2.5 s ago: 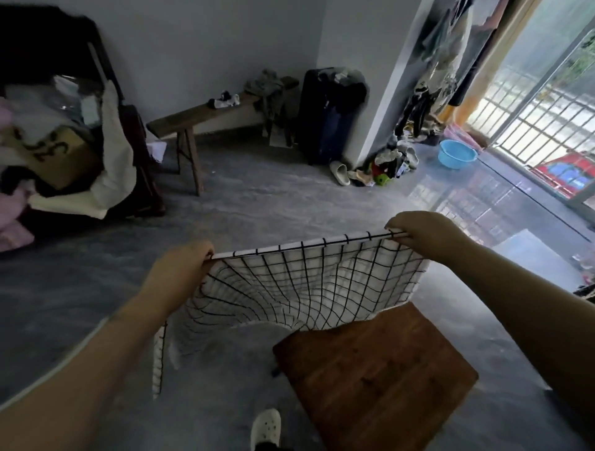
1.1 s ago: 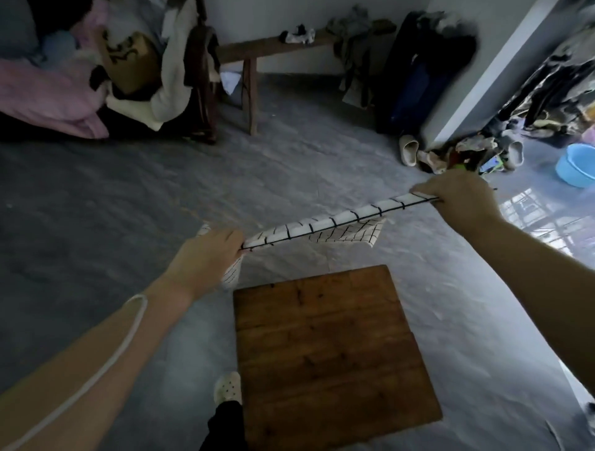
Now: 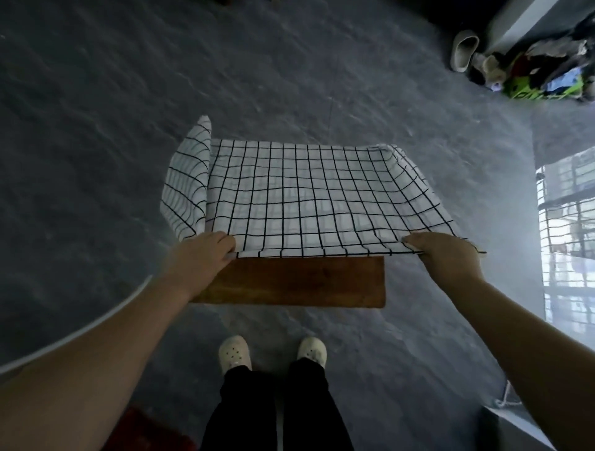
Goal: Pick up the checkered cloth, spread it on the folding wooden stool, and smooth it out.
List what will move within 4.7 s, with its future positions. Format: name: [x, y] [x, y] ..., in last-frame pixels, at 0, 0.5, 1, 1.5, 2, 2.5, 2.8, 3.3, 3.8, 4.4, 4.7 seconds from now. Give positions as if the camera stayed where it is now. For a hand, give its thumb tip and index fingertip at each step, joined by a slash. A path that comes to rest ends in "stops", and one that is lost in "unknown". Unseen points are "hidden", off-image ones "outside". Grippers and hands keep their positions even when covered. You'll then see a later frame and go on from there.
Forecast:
white checkered cloth: [302, 198] [296, 225] [292, 235] [293, 244] [292, 235] [289, 228] [268, 225] [239, 228] [223, 235] [204, 249] [216, 252]
left hand: [234, 253]/[231, 251] [230, 302]/[232, 293] [239, 324]/[241, 315] [245, 335]/[248, 327] [268, 298]/[261, 275] [259, 291]/[254, 272] [208, 283]/[197, 267] [172, 256]/[158, 243] [148, 269]/[143, 252] [128, 330]/[121, 315] [137, 341]/[125, 331]
right hand: [419, 252]/[403, 238] [403, 300]/[386, 280] [392, 325]/[373, 306] [393, 336]/[376, 316] [338, 299]/[344, 272] [321, 284]/[328, 255] [271, 280]/[268, 255] [209, 265]/[216, 240] [196, 269]/[195, 245] [183, 292]/[178, 269] [187, 294]/[188, 268]

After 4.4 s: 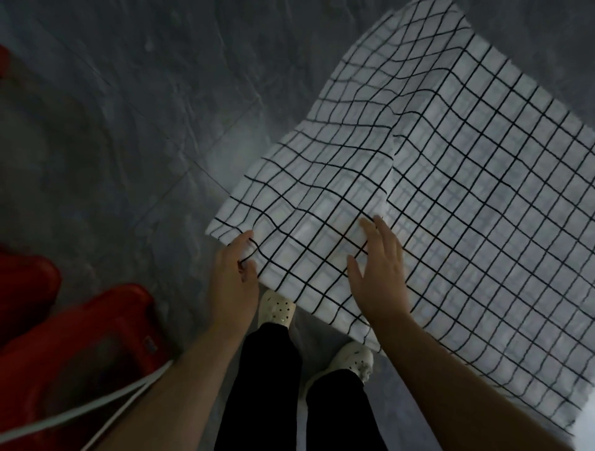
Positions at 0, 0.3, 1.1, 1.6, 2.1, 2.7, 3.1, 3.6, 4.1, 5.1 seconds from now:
white checkered cloth: [446, 223] [454, 236] [517, 220] [503, 225] [528, 236] [525, 224] [523, 225] [535, 228] [544, 230] [537, 228]
left hand: [252, 256]/[251, 229] [246, 272]/[235, 247] [405, 265]/[410, 237] [566, 255]/[558, 218] outside outside outside outside outside [533, 212]/[518, 175]
right hand: [350, 253]/[363, 218] [351, 257]/[370, 222] [463, 260]/[481, 231] outside outside outside outside outside outside outside

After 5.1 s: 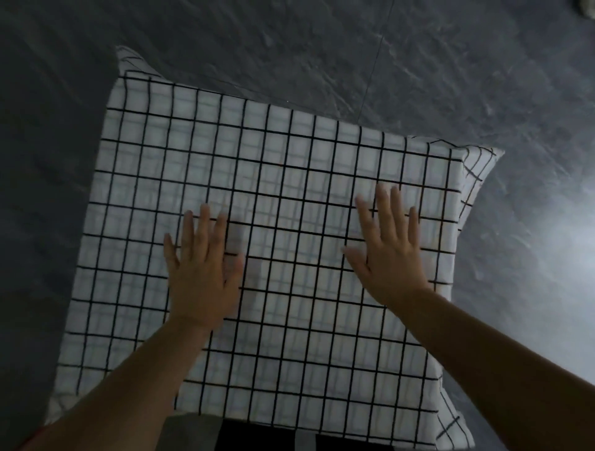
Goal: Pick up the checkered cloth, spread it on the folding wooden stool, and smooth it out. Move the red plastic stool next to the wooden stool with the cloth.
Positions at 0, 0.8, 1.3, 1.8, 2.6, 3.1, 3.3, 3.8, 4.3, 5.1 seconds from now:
white checkered cloth: [265, 260] [283, 226] stops
left hand: [243, 251]/[222, 213] [85, 440]/[41, 373] outside outside outside outside outside outside outside outside
right hand: [344, 242]/[363, 194] [245, 422]/[275, 337] outside outside outside outside outside outside outside outside

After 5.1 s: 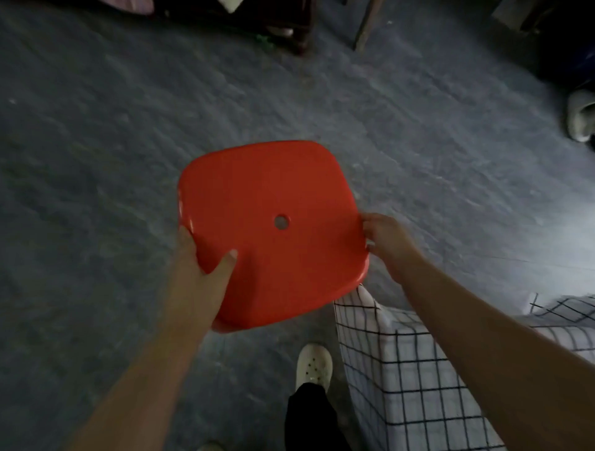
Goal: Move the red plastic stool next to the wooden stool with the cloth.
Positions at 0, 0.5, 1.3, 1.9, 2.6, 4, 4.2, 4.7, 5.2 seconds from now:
plain red plastic stool: [277, 230] [445, 217] [464, 231] [444, 198] stops
plain red plastic stool: outside outside outside outside outside outside outside [265, 402] [257, 421]
left hand: [237, 246]/[199, 211] [456, 219]/[427, 189] [378, 243]/[350, 212] outside outside outside outside outside outside
right hand: [364, 235]/[348, 231] [551, 229]/[539, 213] [454, 224]/[466, 212] outside outside outside outside outside outside

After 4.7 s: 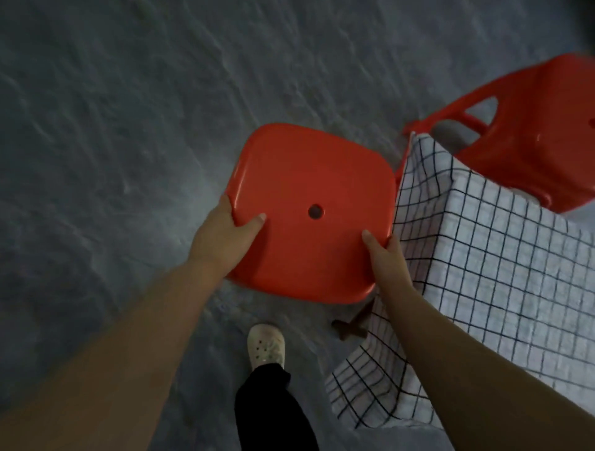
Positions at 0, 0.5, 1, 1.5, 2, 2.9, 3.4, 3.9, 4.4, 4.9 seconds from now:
plain red plastic stool: [313, 214] [308, 213] [306, 200] stops
left hand: [266, 212]/[246, 198] [156, 228]/[117, 198] outside outside outside outside outside outside outside outside
right hand: [364, 229]/[377, 228] [279, 222]/[316, 199] outside outside outside outside outside outside outside outside

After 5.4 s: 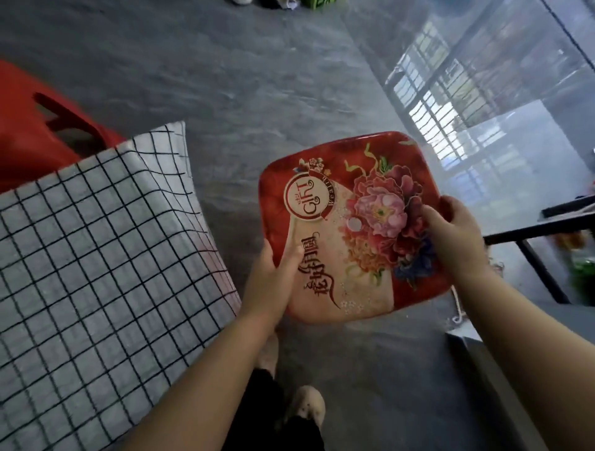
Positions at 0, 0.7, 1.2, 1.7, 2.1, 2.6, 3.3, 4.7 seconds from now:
red stool with floral seat: [353, 228] [299, 174] [305, 185] [305, 185] hidden hidden hidden hidden
left hand: [303, 243]/[301, 231] [271, 192]/[226, 179] [219, 185]/[87, 129] unknown
right hand: [419, 200]/[420, 201] [340, 158]/[366, 141] [369, 97]/[369, 68] unknown

